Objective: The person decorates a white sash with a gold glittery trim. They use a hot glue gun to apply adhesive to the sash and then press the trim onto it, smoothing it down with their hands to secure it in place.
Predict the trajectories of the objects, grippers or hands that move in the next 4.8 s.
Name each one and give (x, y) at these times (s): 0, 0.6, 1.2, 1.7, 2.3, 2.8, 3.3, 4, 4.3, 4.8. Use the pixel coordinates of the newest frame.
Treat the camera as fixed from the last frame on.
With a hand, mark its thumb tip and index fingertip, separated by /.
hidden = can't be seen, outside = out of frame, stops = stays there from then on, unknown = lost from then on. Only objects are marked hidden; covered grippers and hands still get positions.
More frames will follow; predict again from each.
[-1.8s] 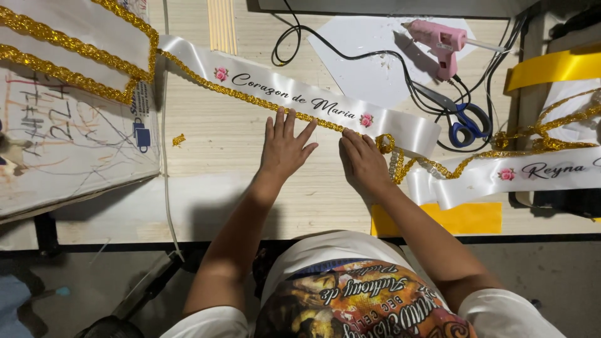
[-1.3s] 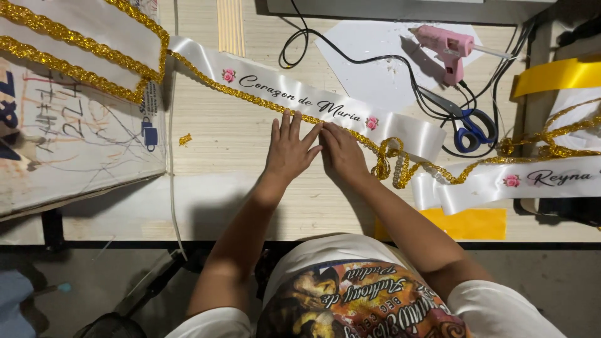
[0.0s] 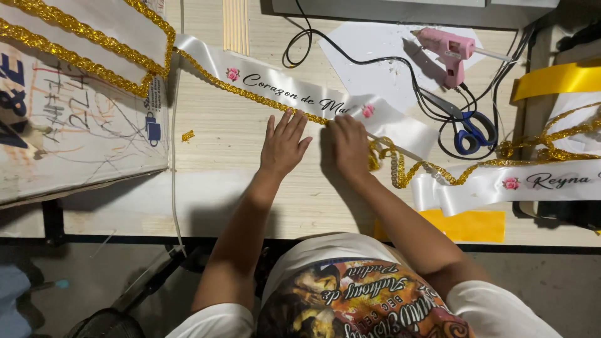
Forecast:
white "Corazon de Maria" sash: (307, 100) (307, 100) (307, 100) (307, 100) (306, 101) (318, 93) (277, 65) (268, 73) (268, 73) (253, 77)
gold glittery trim: (335, 126) (336, 127) (336, 125) (338, 127) (336, 125) (345, 116) (311, 98) (307, 98) (315, 100) (313, 107)
left hand: (310, 138)/(305, 116) (310, 138)/(304, 116) (309, 137)/(304, 116) (307, 138)/(304, 117) (307, 130)/(303, 115) (222, 62)/(221, 59) (147, 9)/outside (227, 101)/(218, 98) (324, 120)/(328, 108) (307, 115)/(314, 105)
right hand: (338, 137)/(333, 120) (339, 144)/(341, 133) (389, 147)/(378, 132) (308, 146)/(308, 126) (347, 148)/(349, 136) (386, 132)/(381, 120) (383, 129)/(387, 124) (389, 131)/(404, 124) (401, 137)/(401, 125) (491, 154)/(492, 149)

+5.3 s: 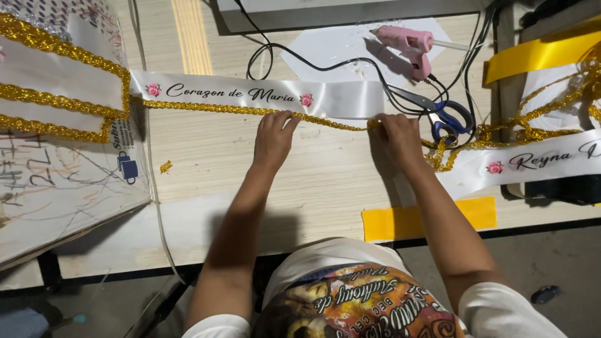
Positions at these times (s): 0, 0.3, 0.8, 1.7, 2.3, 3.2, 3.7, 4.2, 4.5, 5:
white "Corazon de Maria" sash: (235, 93) (233, 93) (236, 92) (236, 99) (241, 98) (249, 97) stops
gold glittery trim: (300, 116) (300, 116) (302, 116) (301, 126) (305, 126) (310, 129) (312, 130) (287, 162) (302, 158) (303, 136)
left hand: (288, 127)/(298, 117) (288, 127)/(298, 117) (289, 127)/(298, 118) (288, 126)/(290, 117) (297, 127)/(301, 121) (232, 112)/(232, 108) (322, 135)/(326, 146) (255, 121)/(253, 120) (268, 127)/(267, 125) (264, 127)/(265, 125)
right hand: (377, 130)/(376, 118) (396, 124)/(393, 123) (400, 117)/(395, 122) (398, 132)/(395, 130) (391, 129)/(387, 127) (389, 126)/(386, 124) (329, 185)/(319, 177) (341, 183)/(336, 173) (362, 175)/(360, 168) (357, 157)/(360, 144)

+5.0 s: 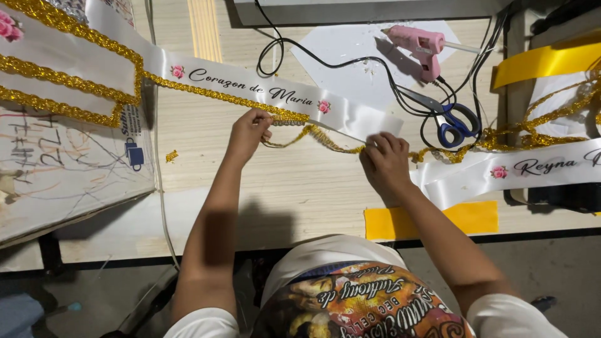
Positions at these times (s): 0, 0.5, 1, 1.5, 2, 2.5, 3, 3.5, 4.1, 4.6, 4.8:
gold glittery trim: (309, 131) (311, 139) (314, 144) (283, 156) (312, 176) (315, 174) (314, 176) (311, 179) stops
pink hot glue gun: (421, 45) (421, 45) (421, 45) (421, 45) (421, 45) (421, 39) (408, 32) (423, 42) (362, 97) (343, 99) (341, 100)
left hand: (270, 119)/(270, 118) (271, 112)/(269, 111) (271, 113)/(268, 108) (277, 121)/(271, 104) (313, 126)/(305, 115) (310, 122)/(308, 116) (309, 124)/(307, 118) (304, 118)/(302, 115) stops
right hand: (363, 154)/(367, 140) (423, 148)/(422, 148) (431, 165)/(432, 163) (261, 201)/(262, 199) (364, 137)/(367, 124) (414, 70)/(445, 53) (411, 47)/(411, 35) (422, 68)/(418, 57) (370, 107)/(371, 101) (350, 108)/(351, 101) (347, 108)/(349, 100)

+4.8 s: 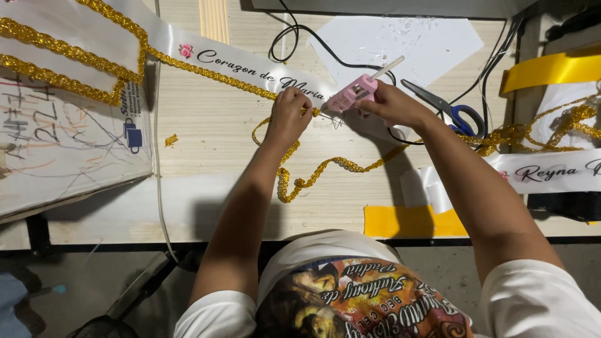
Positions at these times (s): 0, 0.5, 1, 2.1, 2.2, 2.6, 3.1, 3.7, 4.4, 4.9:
gold glittery trim: (314, 176) (314, 174) (315, 174) (316, 172) (316, 172) (316, 173) (317, 172) (318, 172) (315, 174) (289, 151)
pink hot glue gun: (354, 95) (348, 94) (350, 94) (377, 103) (380, 104) (385, 105) (392, 108) (421, 103) (455, 51) (455, 51)
left hand: (311, 110)/(308, 107) (311, 110)/(307, 107) (312, 110)/(308, 106) (311, 109)/(308, 106) (310, 108)/(307, 105) (308, 108)/(306, 105) (304, 107)/(303, 104) (301, 107)/(298, 103) (277, 102)/(270, 95) (265, 131)/(264, 128)
right hand: (358, 104)/(359, 96) (353, 104)/(356, 98) (355, 104)/(360, 99) (381, 112)/(387, 112) (384, 113)/(389, 113) (389, 115)/(394, 114) (395, 116)/(398, 110) (426, 115)/(422, 105) (479, 93)/(500, 79) (303, 140)/(301, 142)

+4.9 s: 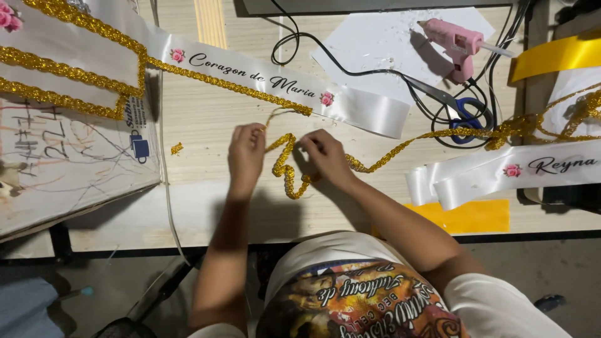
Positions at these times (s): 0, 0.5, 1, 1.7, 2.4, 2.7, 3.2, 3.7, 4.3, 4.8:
gold glittery trim: (289, 152) (315, 137) (329, 123) (338, 117) stops
left hand: (265, 134)/(264, 131) (318, 156)/(314, 150) (303, 123)/(314, 106) (305, 124)/(314, 107) (305, 125)/(315, 107) (305, 124)/(315, 107) (319, 127)/(323, 108) (324, 130)/(327, 108) (336, 138)/(339, 111) (336, 137)/(342, 111)
right hand: (303, 140)/(302, 142) (314, 124)/(312, 134) (335, 127)/(334, 135) (365, 126)/(372, 131) (367, 122)/(372, 124) (366, 122)/(372, 123) (364, 122)/(372, 118) (364, 128)/(364, 121) (360, 127)/(360, 116) (355, 129)/(354, 117)

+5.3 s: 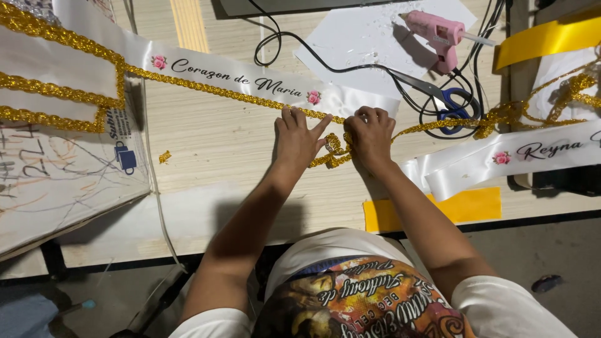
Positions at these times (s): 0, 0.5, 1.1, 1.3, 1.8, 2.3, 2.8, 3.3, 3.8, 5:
left hand: (325, 140)/(330, 112) (325, 140)/(327, 113) (321, 135)/(315, 108) (319, 136)/(309, 109) (324, 138)/(320, 112) (323, 140)/(324, 113) (325, 140)/(320, 113) (296, 119)/(293, 102) (229, 98)/(212, 88) (301, 113)/(286, 100)
right hand: (349, 132)/(348, 122) (375, 126)/(369, 119) (335, 141)/(336, 124) (337, 139)/(336, 123) (346, 134)/(345, 123) (373, 121)/(370, 117) (343, 136)/(338, 118) (362, 125)/(369, 124) (387, 116)/(383, 117) (309, 130)/(305, 115)

